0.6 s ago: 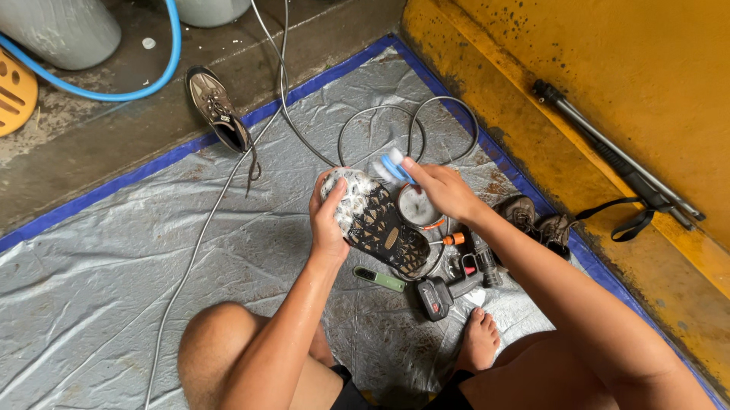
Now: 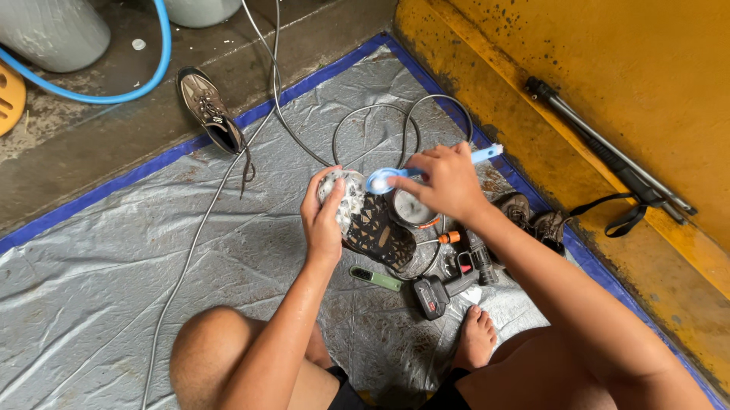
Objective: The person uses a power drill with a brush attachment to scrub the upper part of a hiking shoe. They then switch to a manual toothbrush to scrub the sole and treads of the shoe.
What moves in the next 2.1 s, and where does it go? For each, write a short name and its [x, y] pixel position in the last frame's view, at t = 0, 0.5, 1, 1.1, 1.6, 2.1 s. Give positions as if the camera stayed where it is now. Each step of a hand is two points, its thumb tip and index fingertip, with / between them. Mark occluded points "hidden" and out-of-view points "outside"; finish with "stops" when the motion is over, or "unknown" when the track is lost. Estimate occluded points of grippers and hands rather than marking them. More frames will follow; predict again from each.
light blue scrub brush: [431, 169] [425, 176] [411, 188] [421, 177] [411, 188] [412, 188]
left hand: [340, 179]/[342, 165] [336, 182]/[346, 179] [328, 178]/[339, 173] [324, 177]/[336, 174] [318, 178]/[331, 175] [325, 179]/[337, 179]
right hand: [388, 183]/[409, 172] [383, 193]/[403, 183] [370, 207]/[388, 195] [385, 195]/[400, 185] [375, 203]/[390, 194] [377, 206]/[392, 195]

